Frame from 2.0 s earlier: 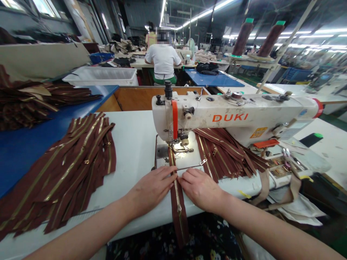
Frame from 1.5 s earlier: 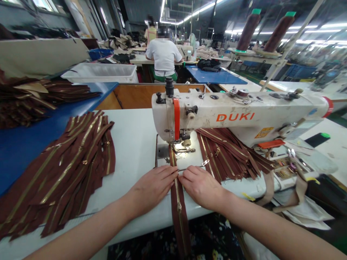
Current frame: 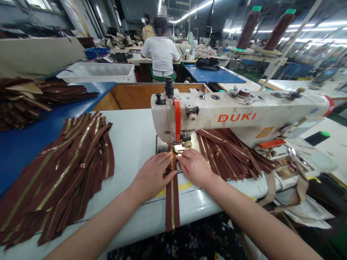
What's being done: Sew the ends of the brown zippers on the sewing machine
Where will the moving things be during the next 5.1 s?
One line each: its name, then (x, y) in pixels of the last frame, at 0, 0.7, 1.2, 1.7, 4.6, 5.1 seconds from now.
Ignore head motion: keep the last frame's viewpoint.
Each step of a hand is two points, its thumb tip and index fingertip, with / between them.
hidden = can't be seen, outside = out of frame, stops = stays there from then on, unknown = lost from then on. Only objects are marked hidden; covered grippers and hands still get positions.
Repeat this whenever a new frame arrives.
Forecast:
brown zipper with gold teeth: (172, 177) (97, 155) (65, 157) hidden hidden hidden
brown zipper with gold teeth: hidden hidden hidden (229, 142) (190, 204) (217, 211)
left hand: (175, 171)/(174, 159) (81, 159)/(89, 159) (56, 156)/(58, 152) (106, 179)/(114, 159) (195, 222)/(199, 225) unknown
right hand: (179, 162)/(179, 164) (180, 170)/(176, 171) (202, 152)/(198, 149) (224, 142)/(223, 141) (191, 210)/(194, 228) (212, 173)/(208, 177)

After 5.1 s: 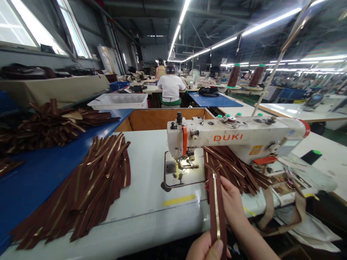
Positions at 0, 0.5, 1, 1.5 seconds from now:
brown zipper with gold teeth: (217, 213) (189, 222) (167, 190) (174, 177)
right hand: (211, 180)/(209, 185) (186, 212)/(183, 223) (171, 198)/(173, 208) (178, 178)/(179, 181)

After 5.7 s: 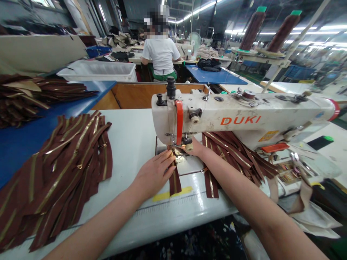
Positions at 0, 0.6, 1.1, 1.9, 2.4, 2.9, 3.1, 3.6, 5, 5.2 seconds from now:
left hand: (175, 166)/(176, 158) (174, 168)/(175, 159) (174, 167)/(175, 158) (174, 168)/(176, 159) (174, 167)/(176, 159) (176, 184)/(176, 171) (174, 194)/(179, 181) (173, 201)/(180, 189) (172, 197)/(182, 187) (173, 198)/(182, 191)
right hand: (174, 146)/(170, 143) (175, 147)/(172, 148) (174, 147)/(172, 146) (181, 167)/(175, 167) (179, 170)/(174, 169) (196, 173)/(189, 172) (186, 188)/(178, 189) (184, 192)/(177, 193) (184, 199)/(179, 194) (185, 201)/(178, 197)

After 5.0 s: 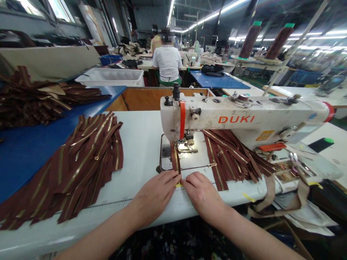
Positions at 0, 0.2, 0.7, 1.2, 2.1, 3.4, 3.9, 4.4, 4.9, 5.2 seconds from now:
brown zipper with gold teeth: (175, 156) (175, 156) (175, 155) (174, 155) (175, 149) (174, 145) (174, 145) (165, 151) (162, 138) (160, 149)
left hand: (174, 187)/(183, 179) (175, 188)/(183, 182) (175, 190)/(182, 182) (175, 190)/(183, 181) (176, 174)/(181, 168) (174, 161)/(176, 153) (173, 157)/(176, 151) (162, 178)/(166, 168) (162, 162)/(170, 161) (169, 170)/(171, 172)
right hand: (185, 190)/(180, 186) (185, 192)/(180, 188) (181, 165)/(178, 163) (180, 167)/(181, 171) (179, 159)/(180, 162) (179, 158)/(179, 158) (181, 158)/(181, 160) (180, 160)/(179, 163) (176, 185)/(173, 188) (190, 180)/(187, 166)

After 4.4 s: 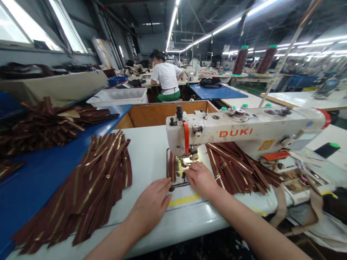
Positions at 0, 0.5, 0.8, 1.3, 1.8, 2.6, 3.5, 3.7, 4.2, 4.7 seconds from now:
brown zipper with gold teeth: (172, 165) (168, 152) (167, 163) (143, 204) (118, 207) (119, 210) (117, 212) (116, 213) (183, 213) (182, 214)
left hand: (170, 192)/(173, 182) (169, 176)/(177, 175) (177, 184)/(179, 186) (120, 228)/(128, 218) (159, 196)/(170, 183) (176, 179)/(178, 182) (170, 185)/(179, 181) (170, 184)/(179, 181) (180, 186)/(185, 189) (176, 189)/(186, 184)
right hand: (186, 173)/(186, 176) (185, 200)/(181, 202) (198, 194)/(194, 179) (172, 185)/(177, 187) (177, 174)/(177, 176) (183, 176)/(181, 178) (183, 174)/(183, 177) stops

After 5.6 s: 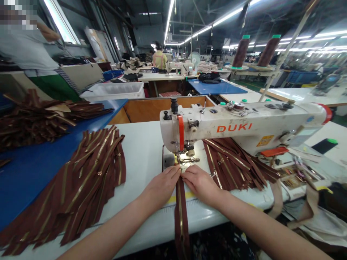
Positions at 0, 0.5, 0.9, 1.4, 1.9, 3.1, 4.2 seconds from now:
brown zipper with gold teeth: (181, 213) (181, 209) (181, 207) (181, 206) (182, 206) (186, 209) (185, 208)
left hand: (173, 179)/(183, 172) (175, 174)/(181, 167) (175, 173)/(181, 166) (175, 172)/(183, 168) (174, 173)/(183, 167) (190, 212)/(194, 204) (181, 190)/(186, 191)
right hand: (184, 179)/(180, 181) (182, 175)/(181, 176) (183, 172)/(181, 171) (183, 174)/(181, 172) (183, 173)/(181, 172) (190, 192)/(186, 197) (189, 198)/(186, 195)

